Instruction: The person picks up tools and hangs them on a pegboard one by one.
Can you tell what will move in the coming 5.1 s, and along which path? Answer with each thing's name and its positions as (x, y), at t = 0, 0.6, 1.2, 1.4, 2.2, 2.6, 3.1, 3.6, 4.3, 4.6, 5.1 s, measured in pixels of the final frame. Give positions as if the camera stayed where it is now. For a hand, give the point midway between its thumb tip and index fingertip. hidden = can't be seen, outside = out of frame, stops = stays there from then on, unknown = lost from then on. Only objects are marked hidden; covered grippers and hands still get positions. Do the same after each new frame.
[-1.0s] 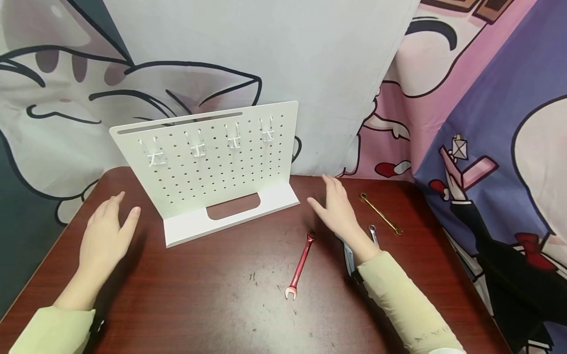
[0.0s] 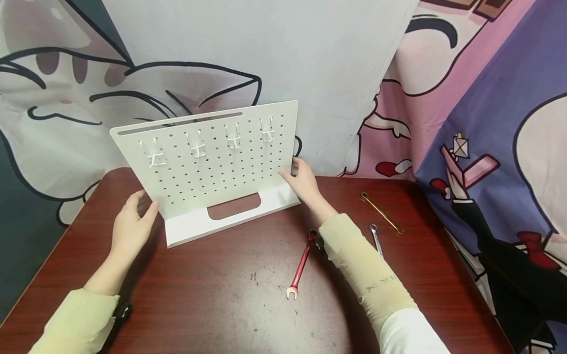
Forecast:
white pegboard stand: (219, 168) (218, 168) (226, 167) (233, 165) (259, 163) (269, 164) (275, 166) stops
left hand: (146, 196) (157, 198) (164, 188) (170, 183) (195, 172) (204, 170) (209, 171) (184, 139) (215, 107) (218, 112) (217, 112)
right hand: (286, 163) (283, 161) (290, 165) (295, 165) (318, 171) (327, 174) (333, 177) (335, 178) (335, 179) (334, 181) (340, 184)

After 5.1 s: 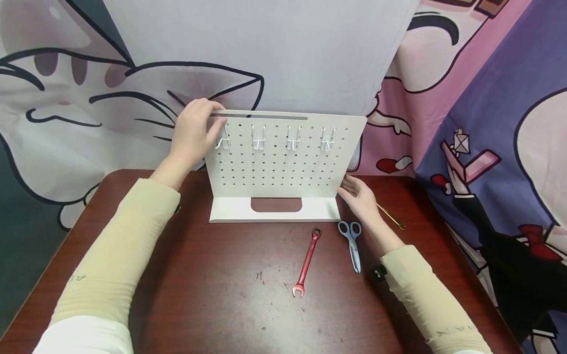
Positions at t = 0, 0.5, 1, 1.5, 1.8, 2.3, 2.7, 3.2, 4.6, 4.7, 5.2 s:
gold wrench: (384, 211) (384, 211) (384, 211) (381, 207) (381, 207) (382, 208) (382, 210) (377, 207) (339, 176) (337, 175) (330, 171)
right hand: (343, 182) (370, 189) (379, 200) (380, 204) (380, 205) (380, 206) (379, 208) (373, 204) (337, 170) (336, 170) (330, 165)

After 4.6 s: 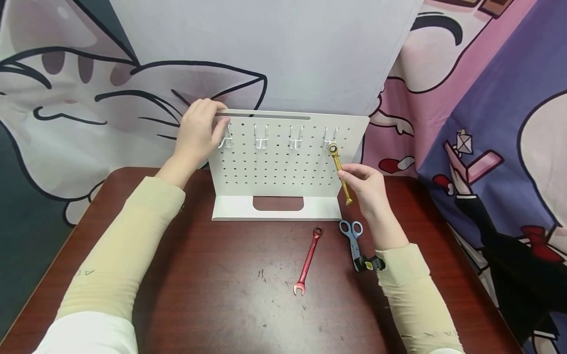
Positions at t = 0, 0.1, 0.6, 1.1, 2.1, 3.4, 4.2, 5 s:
gold wrench: (341, 175) (339, 174) (332, 170) (327, 165) (322, 161) stops
right hand: (339, 169) (338, 169) (332, 165) (327, 161) (347, 188) (387, 244) (385, 249) (386, 249)

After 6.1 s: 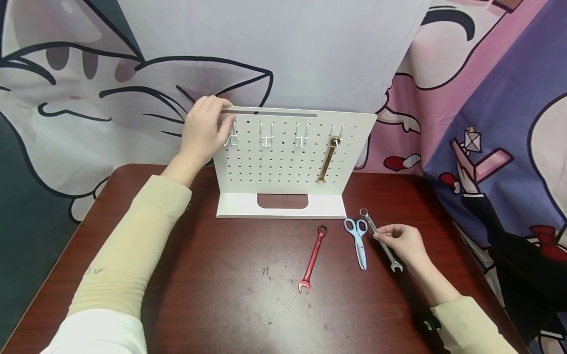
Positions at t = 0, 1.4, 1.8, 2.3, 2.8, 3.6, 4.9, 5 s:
silver wrench: (381, 240) (313, 194) (308, 179) (304, 173) (301, 167) (297, 160) stops
right hand: (377, 236) (311, 191) (307, 176) (302, 168) (300, 163) (299, 163) (348, 217) (352, 221)

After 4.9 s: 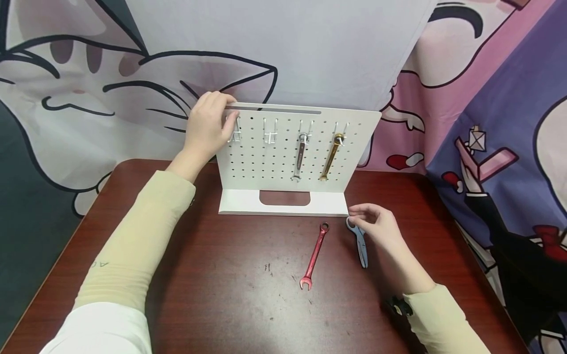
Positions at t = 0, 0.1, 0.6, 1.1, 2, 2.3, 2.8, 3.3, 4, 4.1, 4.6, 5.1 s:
light blue scissors: (360, 237) (360, 237) (360, 237) (360, 237) (360, 239) (359, 238) (360, 238) (354, 236) (321, 216) (317, 214) (293, 190) (283, 166)
right hand: (350, 215) (354, 219) (366, 240) (366, 250) (365, 250) (366, 251) (367, 252) (361, 246) (328, 227) (323, 224) (298, 201) (284, 178)

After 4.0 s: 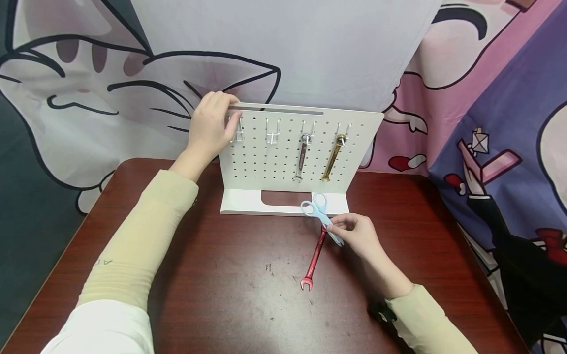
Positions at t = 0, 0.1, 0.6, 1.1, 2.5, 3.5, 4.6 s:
light blue scissors: (322, 216) (318, 214) (295, 190) (284, 166) (278, 153) (273, 151) (273, 151)
right hand: (329, 228) (324, 225) (300, 201) (286, 178) (275, 164) (281, 179) (313, 223)

